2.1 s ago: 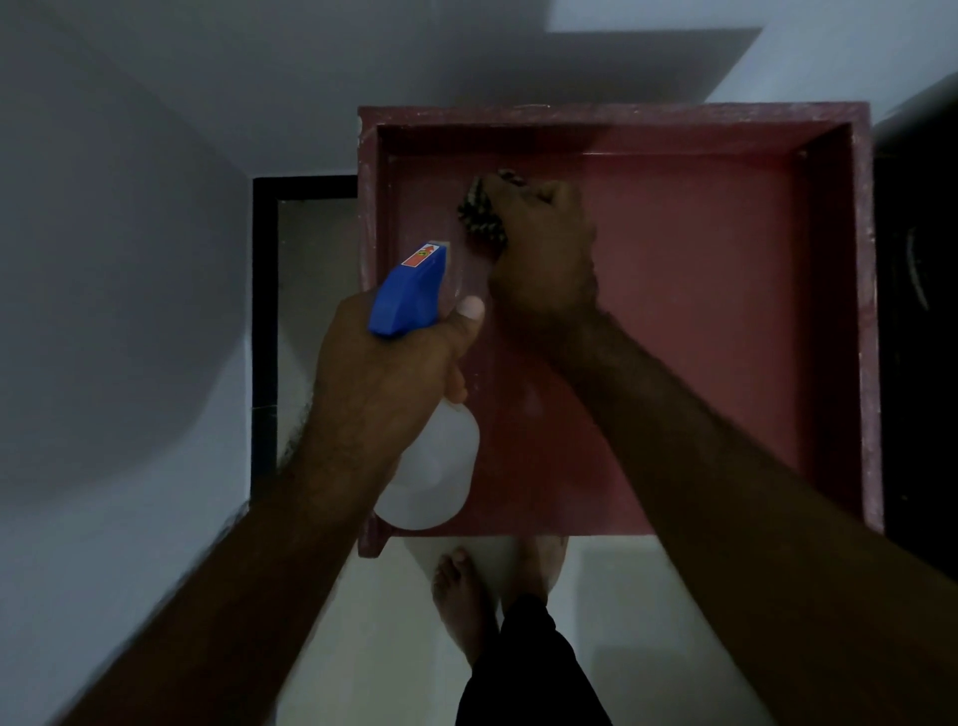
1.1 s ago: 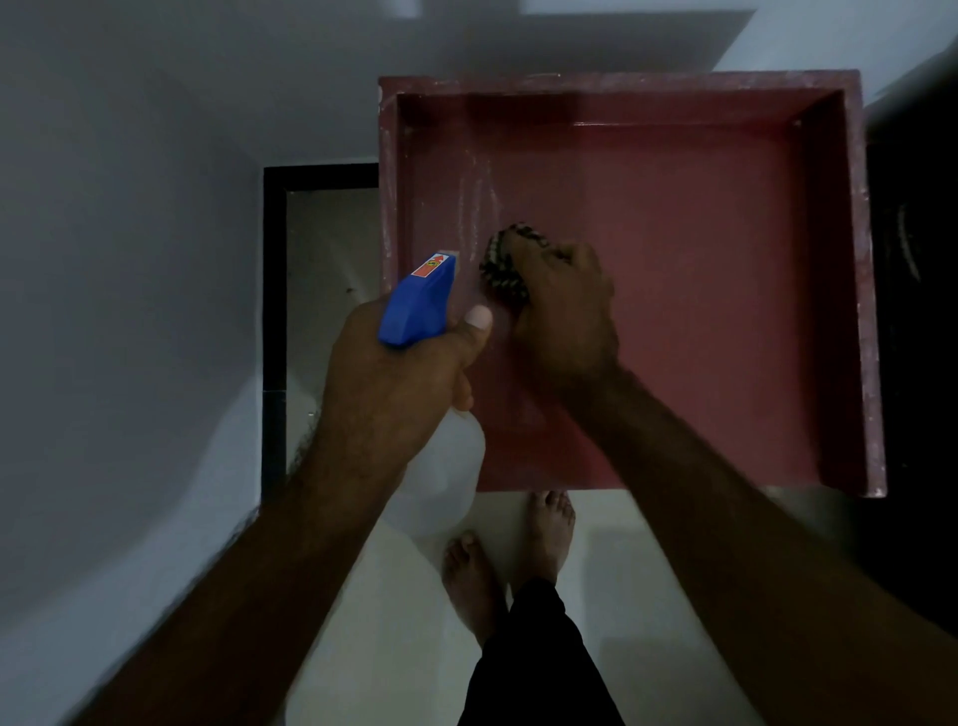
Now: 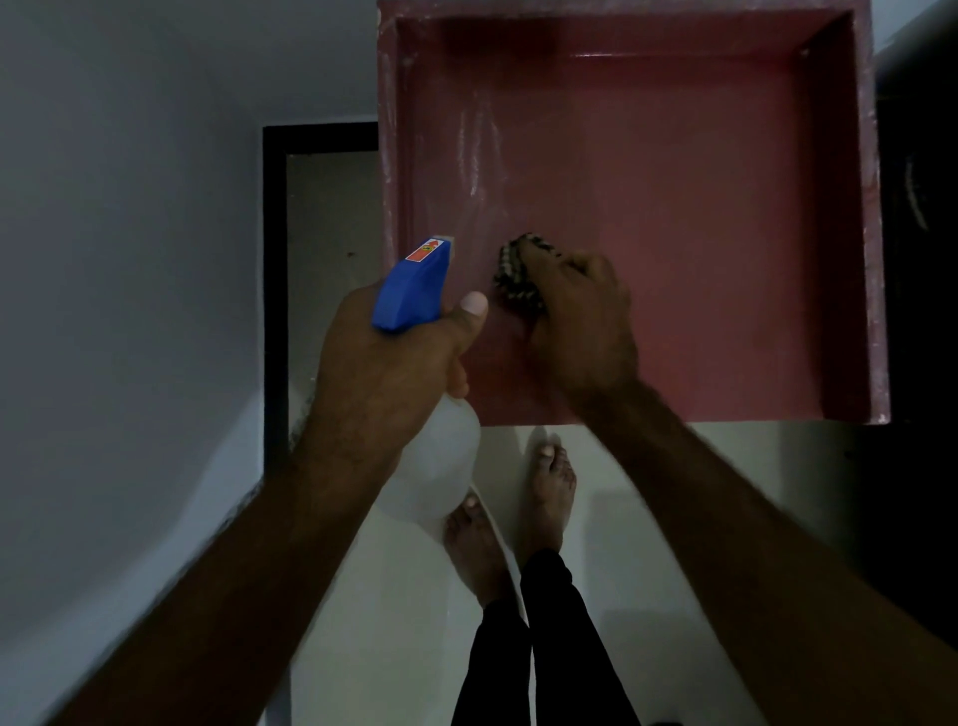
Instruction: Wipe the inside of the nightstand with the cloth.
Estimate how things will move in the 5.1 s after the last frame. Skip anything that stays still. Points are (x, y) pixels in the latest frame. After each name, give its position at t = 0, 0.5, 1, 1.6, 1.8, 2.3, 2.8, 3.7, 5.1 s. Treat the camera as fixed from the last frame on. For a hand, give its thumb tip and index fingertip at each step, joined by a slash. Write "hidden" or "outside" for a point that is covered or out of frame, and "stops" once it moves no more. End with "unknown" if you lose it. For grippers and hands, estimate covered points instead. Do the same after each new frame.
white spray bottle with blue head: (413, 290) (421, 314) (417, 349) (412, 422) (411, 445) (420, 481) (400, 475) (354, 376) (324, 365)
dark checkered cloth: (519, 274) (560, 298) (554, 334) (520, 380) (527, 389) (561, 376) (578, 368) (581, 370) (441, 398)
left hand: (467, 291)/(451, 333) (475, 313)/(459, 354) (476, 345)/(464, 376) (467, 411)/(460, 454) (464, 435)/(456, 473) (466, 479)/(444, 498) (447, 468)/(427, 481) (412, 366)/(390, 392) (382, 357)/(367, 386)
right hand: (531, 314)/(526, 248) (578, 332)/(576, 266) (584, 374)/(572, 306) (558, 425)/(525, 358) (572, 430)/(532, 365) (608, 415)/(580, 342) (618, 412)/(595, 337) (616, 416)/(593, 345) (480, 408)/(443, 338)

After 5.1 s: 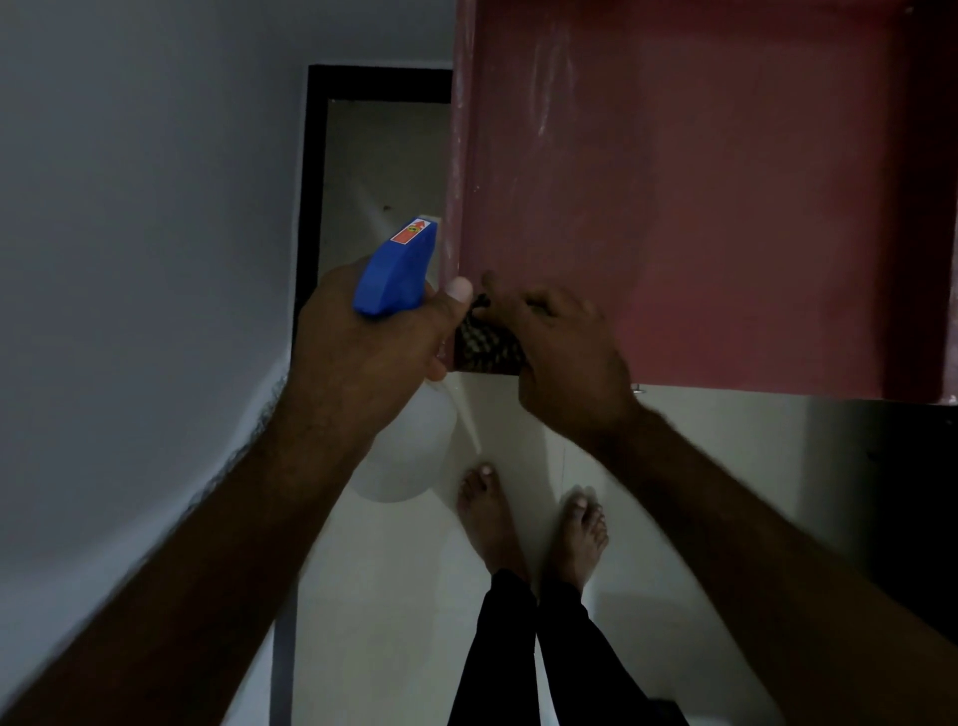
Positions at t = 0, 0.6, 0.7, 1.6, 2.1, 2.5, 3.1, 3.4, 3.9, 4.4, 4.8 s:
white spray bottle with blue head: (395, 274) (391, 251) (390, 248) (407, 204) (414, 182) (406, 161) (406, 148) (418, 144) (425, 125) (421, 104) (421, 122)
dark checkered cloth: (488, 341) (489, 336) (486, 307) (537, 259) (579, 229) (535, 222) (576, 193) (541, 194) (542, 170) (536, 190) (528, 173)
left hand: (456, 271)/(435, 302) (452, 250)/(430, 281) (451, 247)/(430, 280) (472, 209)/(444, 253) (480, 182)/(454, 231) (471, 171)/(447, 206) (468, 158)/(445, 194) (478, 157)/(446, 194) (486, 141)/(461, 169) (483, 121)/(458, 152) (483, 138)/(455, 163)
right hand: (527, 356)/(498, 278) (522, 349)/(491, 273) (513, 316)/(489, 247) (575, 280)/(560, 206) (607, 274)/(609, 188) (568, 256)/(553, 182) (602, 239)/(605, 154) (574, 229)/(559, 159) (568, 205)/(557, 135) (572, 213)/(554, 144) (569, 198)/(547, 135)

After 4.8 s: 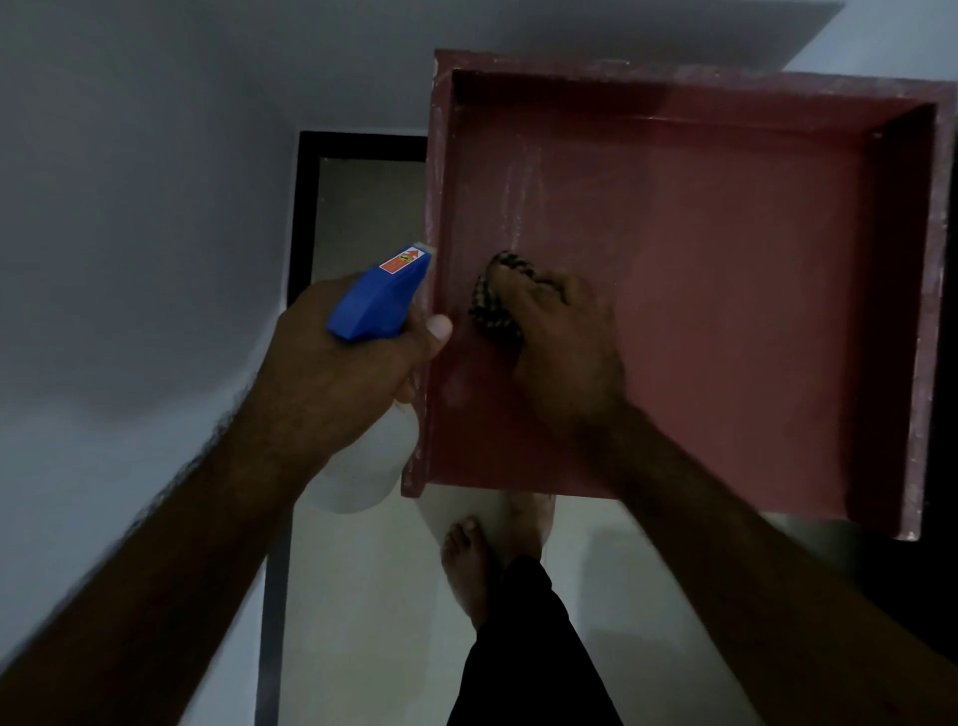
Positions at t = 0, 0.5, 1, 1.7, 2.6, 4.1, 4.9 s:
white spray bottle with blue head: (377, 299) (388, 283) (385, 268) (388, 240) (378, 220) (357, 207) (361, 283)
dark checkered cloth: (495, 299) (511, 270) (528, 245) (510, 219) (518, 175) (473, 142) (463, 291)
left hand: (437, 313)/(411, 331) (444, 302)/(418, 318) (437, 285)/(412, 300) (437, 260)/(412, 271) (431, 238)/(408, 251) (412, 225)/(390, 236) (416, 299)/(394, 314)
right hand: (534, 327)/(515, 261) (541, 303)/(528, 229) (564, 275)/(561, 201) (541, 263)/(535, 177) (547, 219)/(542, 130) (503, 168)/(493, 79) (500, 314)/(467, 241)

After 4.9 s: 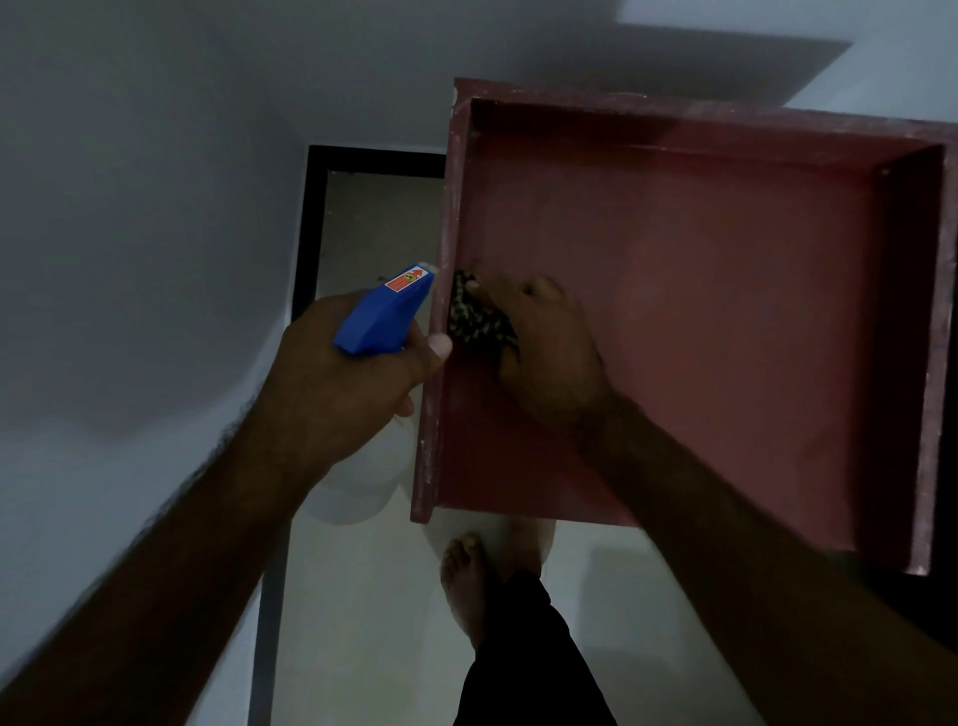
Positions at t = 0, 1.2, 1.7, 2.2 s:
white spray bottle with blue head: (383, 316) (350, 543) (383, 573) (534, 558)
dark checkered cloth: (477, 317) (475, 530) (454, 483) (640, 469)
left hand: (438, 332)/(415, 346) (428, 537)/(404, 569) (461, 558)/(443, 591) (606, 558)/(587, 559)
right hand: (514, 341)/(483, 268) (507, 541)/(479, 469) (485, 504)/(476, 450) (661, 509)/(678, 449)

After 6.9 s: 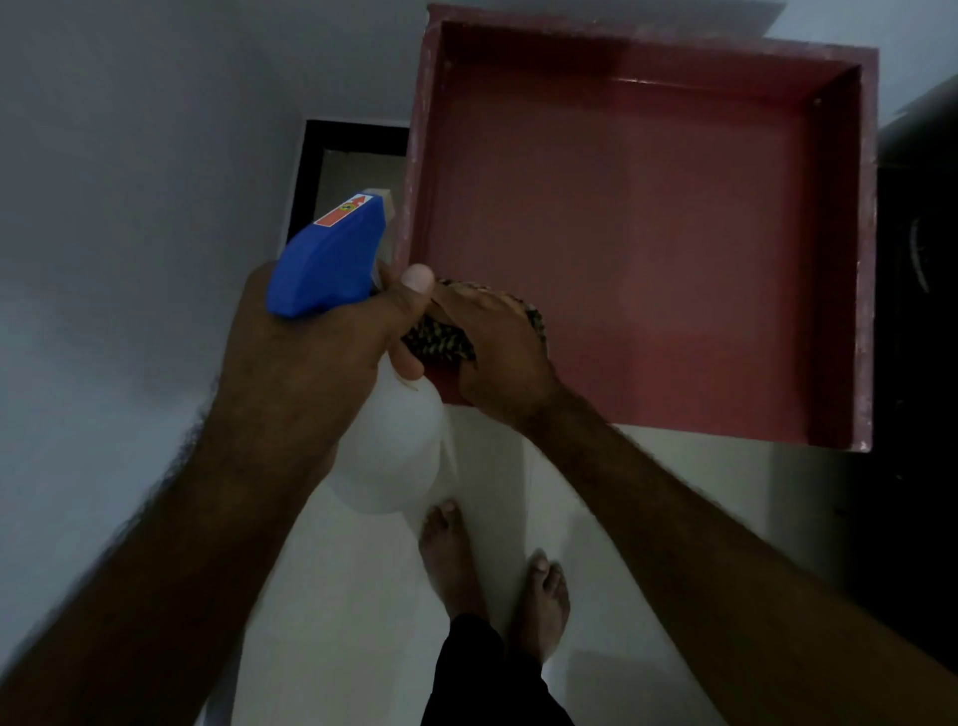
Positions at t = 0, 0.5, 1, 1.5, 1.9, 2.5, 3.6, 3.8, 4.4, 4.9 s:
white spray bottle with blue head: hidden hidden (244, 436) (317, 459) (318, 435) (300, 367) (231, 316) (233, 303) (309, 278) (300, 242)
dark checkered cloth: (443, 337) (431, 401) (478, 417) (530, 341) (531, 340) (487, 347) (387, 314) (381, 367) (419, 318) (402, 265)
right hand: (447, 353)/(430, 295) (467, 419)/(426, 363) (516, 430)/(484, 352) (546, 382)/(551, 298) (552, 376)/(544, 295) (495, 371)/(487, 291) (409, 332)/(387, 279) (409, 364)/(377, 317) (448, 333)/(423, 275) (437, 279)/(399, 223)

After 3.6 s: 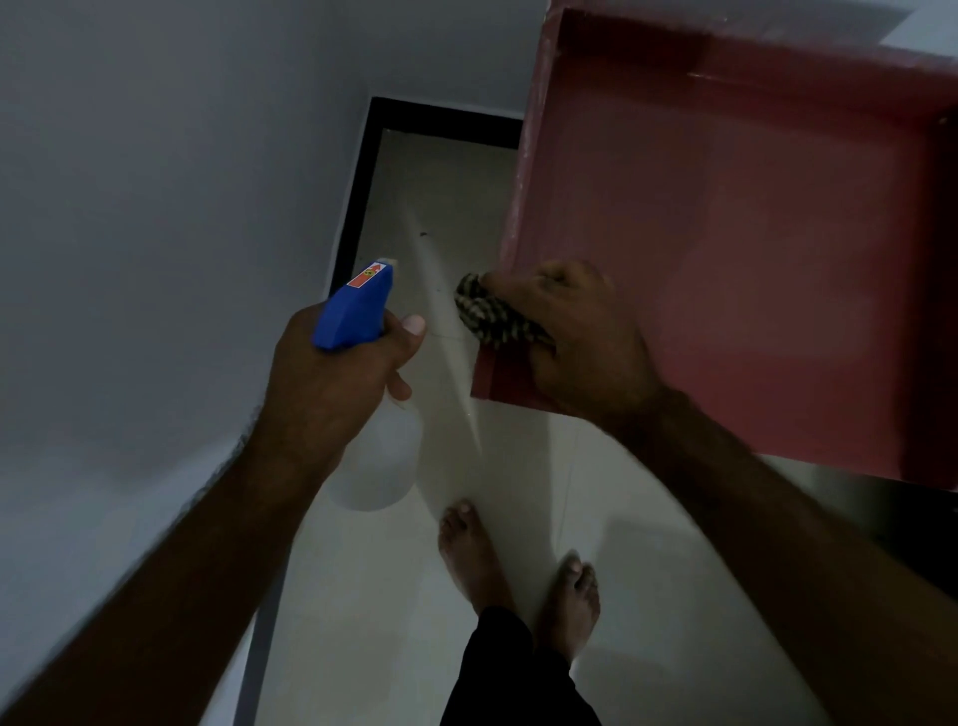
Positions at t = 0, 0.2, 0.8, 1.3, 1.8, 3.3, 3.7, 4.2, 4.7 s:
white spray bottle with blue head: (355, 310) (357, 297) (422, 274) (418, 236) (407, 202) (453, 151) (463, 127) (450, 109) (441, 101)
dark checkered cloth: (495, 316) (486, 369) (528, 322) (510, 265) (519, 201) (596, 128) (625, 157) (531, 174) (534, 139)
left hand: (413, 314)/(399, 335) (417, 302)/(401, 323) (466, 296)/(440, 310) (468, 259)/(446, 273) (457, 223)/(435, 238) (492, 172)/(468, 185) (505, 148)/(479, 166) (494, 130)/(473, 147) (488, 121)/(463, 138)
right hand: (520, 336)/(497, 279) (517, 369)/(485, 317) (558, 340)/(536, 278) (543, 282)/(512, 222) (549, 209)/(524, 158) (621, 162)/(606, 81) (623, 179)/(637, 99) (566, 187)/(539, 116) (564, 164)/(547, 86)

